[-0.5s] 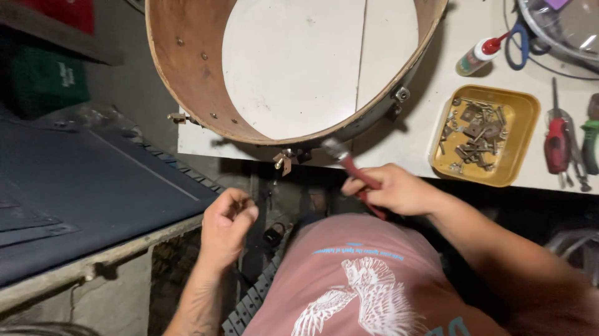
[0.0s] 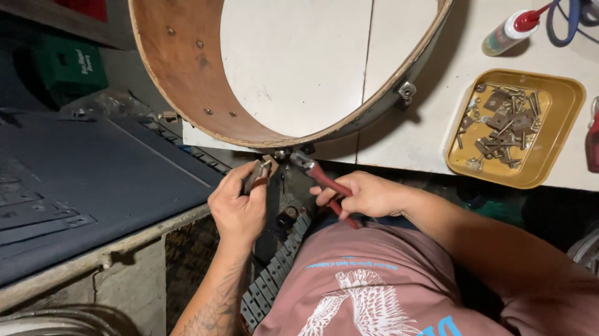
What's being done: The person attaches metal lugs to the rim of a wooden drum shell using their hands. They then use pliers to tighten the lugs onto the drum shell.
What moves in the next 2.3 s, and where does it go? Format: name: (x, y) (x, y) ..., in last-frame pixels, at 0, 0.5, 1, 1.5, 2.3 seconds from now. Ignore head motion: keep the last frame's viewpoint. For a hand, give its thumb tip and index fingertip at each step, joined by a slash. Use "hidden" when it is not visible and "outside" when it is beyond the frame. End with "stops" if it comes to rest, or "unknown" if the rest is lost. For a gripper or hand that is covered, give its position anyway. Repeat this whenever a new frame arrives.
red-handled pliers: (323, 181) (310, 185) stops
small metal wrench: (256, 176) (259, 176) (259, 176) (258, 183) (235, 183)
left hand: (260, 173)/(258, 164) (263, 166)/(263, 160) (261, 167)/(259, 162) (262, 173)/(258, 167) (229, 189)/(226, 178)
right hand: (345, 208)/(314, 199) (338, 215)/(303, 201) (328, 207)/(304, 204) (317, 183)/(318, 204) (311, 178)/(315, 192)

